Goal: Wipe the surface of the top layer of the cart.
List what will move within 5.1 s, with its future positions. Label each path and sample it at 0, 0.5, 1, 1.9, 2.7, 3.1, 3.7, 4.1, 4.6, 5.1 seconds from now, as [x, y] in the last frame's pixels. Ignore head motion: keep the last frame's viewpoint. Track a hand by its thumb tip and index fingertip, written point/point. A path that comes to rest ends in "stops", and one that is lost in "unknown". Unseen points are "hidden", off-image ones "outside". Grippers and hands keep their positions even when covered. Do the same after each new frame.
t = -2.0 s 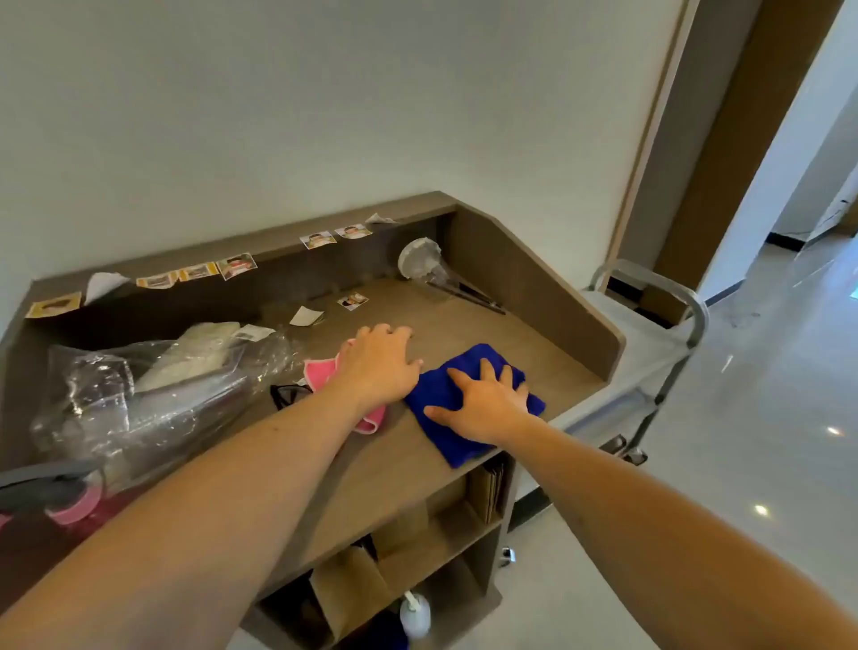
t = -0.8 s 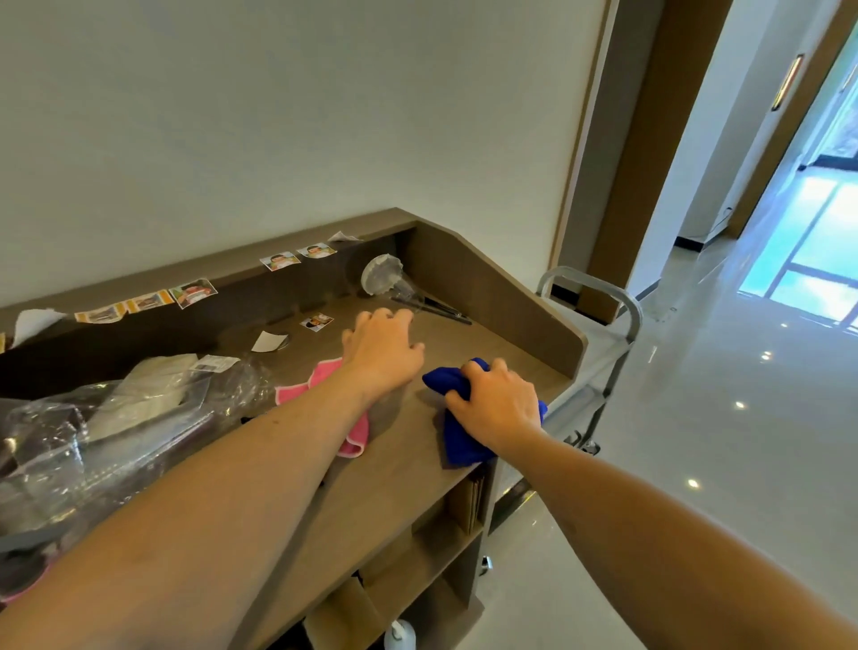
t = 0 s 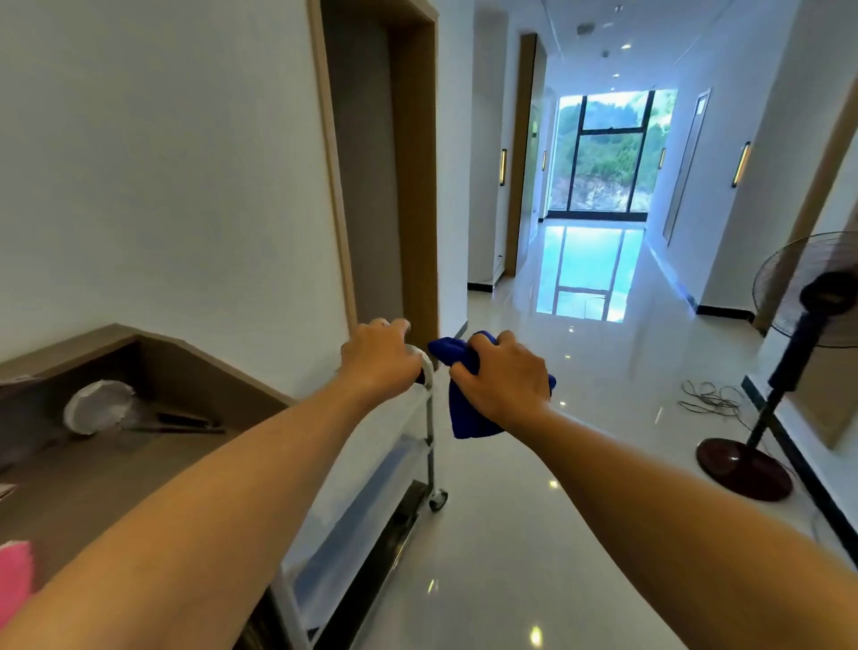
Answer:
blue cloth: [488, 386] [586, 342] [503, 301] [327, 352] [326, 471] [315, 502] [294, 508] [254, 492] [224, 485] [279, 476]
left hand: [420, 348]/[408, 322] [534, 313]/[520, 294] [463, 280]/[454, 268] [293, 367]/[271, 369] [311, 501]/[298, 509] [288, 516]/[279, 527] [269, 517]/[251, 538] [275, 505]/[249, 529] [282, 505]/[245, 526] [282, 507]/[246, 526]
right hand: [457, 358]/[471, 349] [568, 316]/[578, 309] [487, 281]/[493, 279] [310, 345]/[310, 347] [309, 470]/[308, 475] [314, 512]/[288, 519] [295, 519]/[267, 525] [248, 503]/[222, 505] [212, 496]/[190, 495] [270, 487]/[251, 484]

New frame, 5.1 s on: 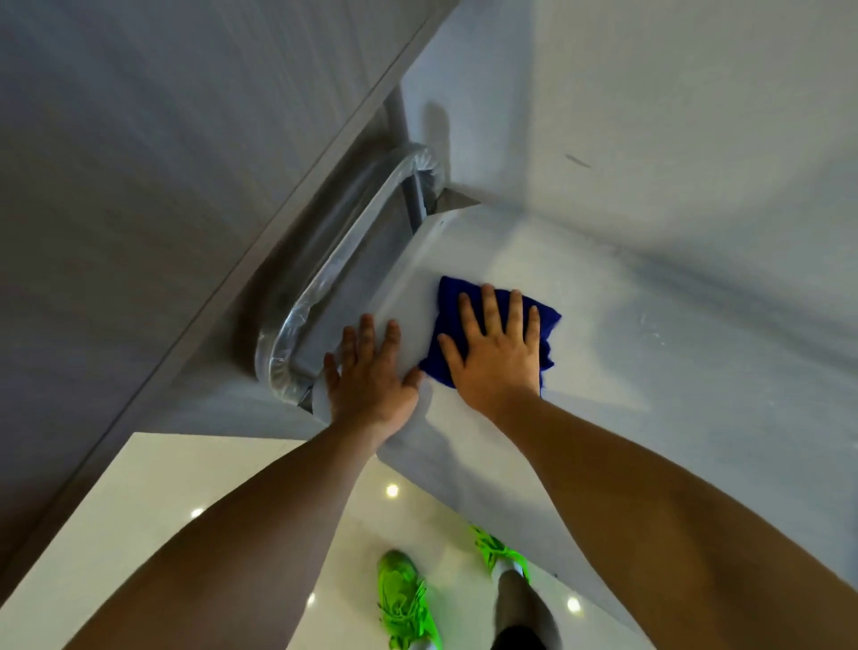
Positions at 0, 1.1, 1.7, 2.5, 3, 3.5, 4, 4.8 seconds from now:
blue cloth: [492, 338] [559, 378] [584, 296] [586, 498] [649, 518] [762, 397] [763, 407] [787, 638]
left hand: [421, 362]/[388, 316] [495, 369]/[502, 324] [498, 357]/[497, 331] [548, 401]/[552, 357] [596, 412]/[597, 365] [664, 381]/[674, 337] [655, 383]/[668, 336] [746, 501]/[762, 451]
right hand: [448, 333]/[469, 295] [512, 361]/[546, 325] [541, 284]/[575, 253] [541, 471]/[585, 433] [604, 483]/[648, 451] [715, 366]/[758, 342] [718, 378]/[761, 352] [743, 586]/[803, 571]

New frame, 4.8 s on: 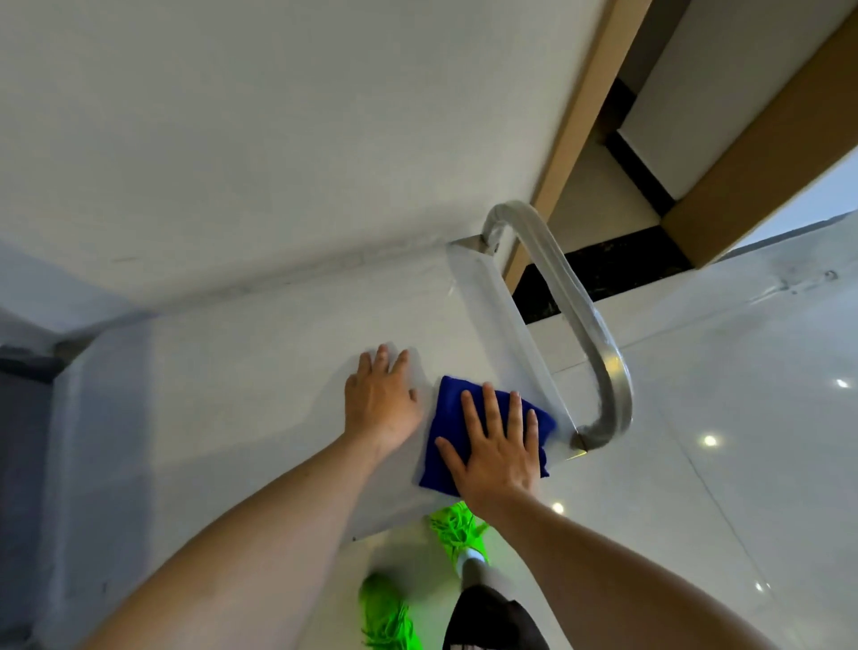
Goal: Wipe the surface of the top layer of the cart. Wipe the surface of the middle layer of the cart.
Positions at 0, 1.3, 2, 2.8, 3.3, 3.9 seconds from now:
blue cloth: [484, 438] [460, 386] [449, 528] [475, 487] [457, 461] [455, 435]
left hand: [413, 384]/[404, 347] [381, 385]/[362, 341] [341, 648]/[306, 601] [430, 530]/[404, 506] [411, 473]/[391, 452] [415, 469]/[391, 444]
right hand: [443, 434]/[470, 392] [416, 399]/[439, 351] [432, 554]/[423, 514] [474, 517]/[462, 481] [418, 470]/[425, 427] [419, 444]/[428, 407]

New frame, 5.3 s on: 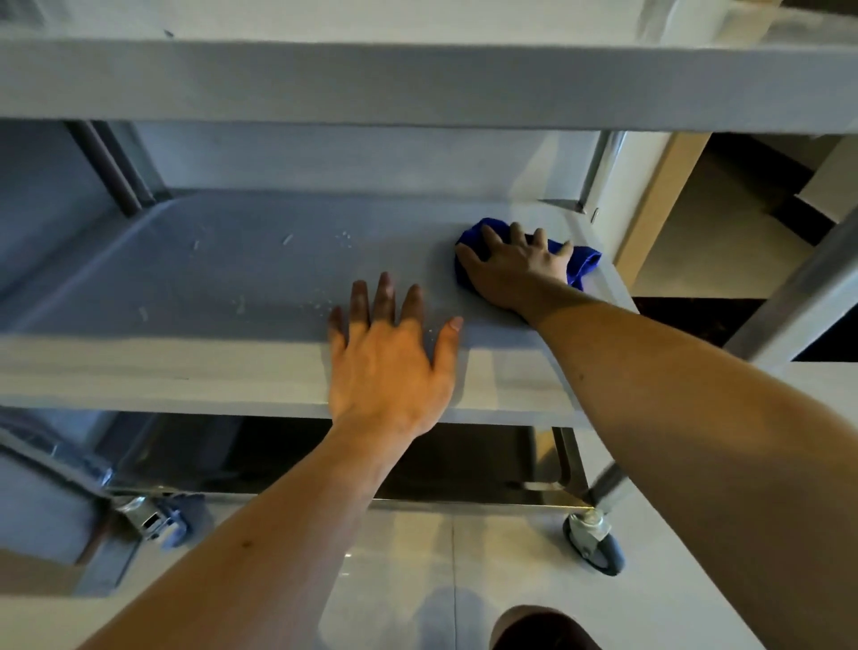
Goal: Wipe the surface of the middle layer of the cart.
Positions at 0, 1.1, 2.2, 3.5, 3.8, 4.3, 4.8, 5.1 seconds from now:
blue cloth: [523, 261] [439, 336] [442, 232] [330, 325] [342, 277] [351, 225] [311, 278] [281, 326]
left hand: [456, 317]/[416, 282] [317, 366]/[308, 355] [342, 358]/[323, 339] [195, 354]/[185, 352] [203, 349]/[191, 342] [199, 354]/[182, 341] [195, 353]/[186, 349] [166, 355]/[180, 362]
right hand: [464, 247]/[488, 230] [354, 332]/[384, 285] [384, 221]/[414, 204] [238, 330]/[277, 281] [265, 271]/[303, 240] [288, 217]/[324, 199] [229, 278]/[267, 244] [180, 329]/[225, 284]

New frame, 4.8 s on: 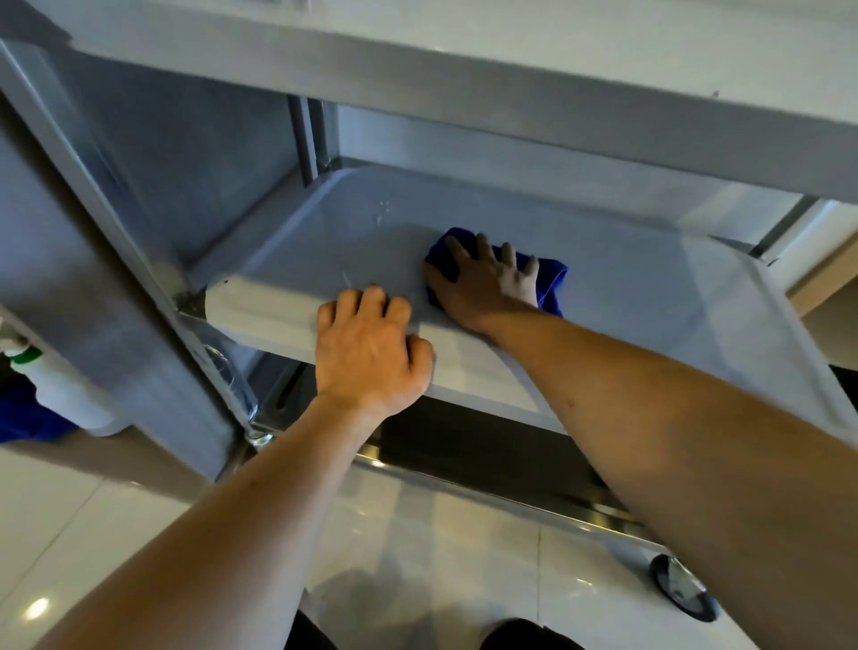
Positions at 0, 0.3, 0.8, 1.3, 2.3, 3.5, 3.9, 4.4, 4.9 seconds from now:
blue cloth: [495, 277] [480, 322] [393, 318] [412, 239] [370, 257] [372, 202] [373, 203] [408, 309] [434, 388]
left hand: [413, 334]/[392, 325] [385, 329]/[391, 338] [282, 300]/[288, 277] [318, 281]/[305, 280] [288, 247]/[286, 232] [278, 267]/[243, 242] [280, 270]/[247, 246] [283, 273]/[258, 269] [318, 333]/[313, 327]
right hand: [428, 264]/[453, 235] [402, 309]/[428, 270] [306, 311]/[334, 268] [349, 230]/[376, 204] [296, 276]/[310, 221] [316, 199]/[334, 177] [315, 200]/[334, 177] [327, 308]/[350, 265] [399, 420]/[365, 348]

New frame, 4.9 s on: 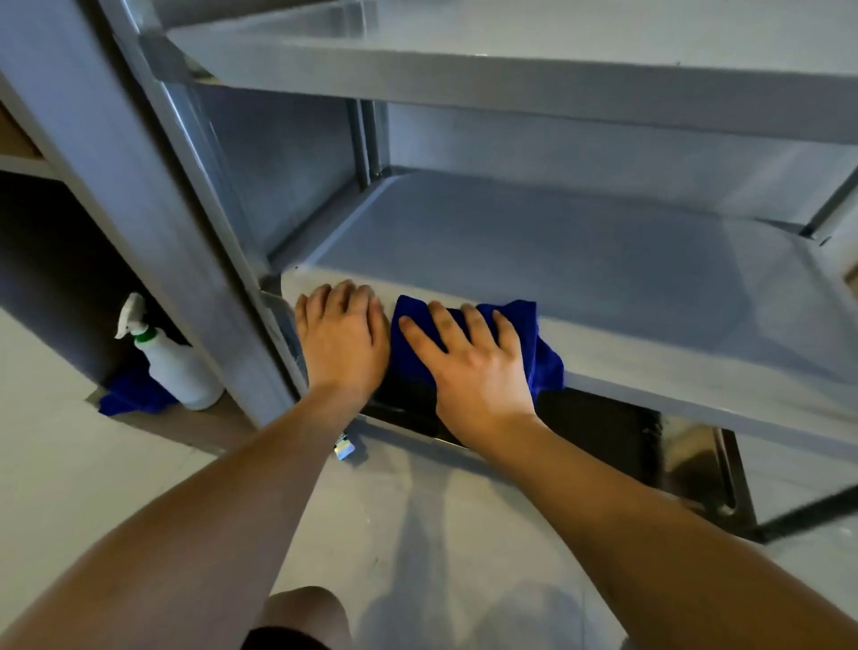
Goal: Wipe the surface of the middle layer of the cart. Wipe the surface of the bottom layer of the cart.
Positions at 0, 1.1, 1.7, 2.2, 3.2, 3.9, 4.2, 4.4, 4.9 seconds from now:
blue cloth: [472, 348] [678, 490] [674, 441] [667, 383] [678, 424] [605, 454] [606, 406] [610, 375] [614, 349]
left hand: [372, 302]/[368, 301] [599, 450]/[592, 431] [614, 444]/[612, 413] [622, 451]/[613, 431] [628, 445]/[626, 436] [535, 435]/[534, 416] [549, 412]/[544, 395] [555, 412]/[546, 398] [554, 414]/[548, 402]
right hand: [441, 378]/[412, 312] [637, 495]/[646, 452] [626, 422]/[634, 394] [618, 368]/[639, 346] [625, 408]/[643, 382] [551, 447]/[565, 409] [555, 396]/[574, 366] [563, 363]/[583, 339] [568, 342]/[587, 321]

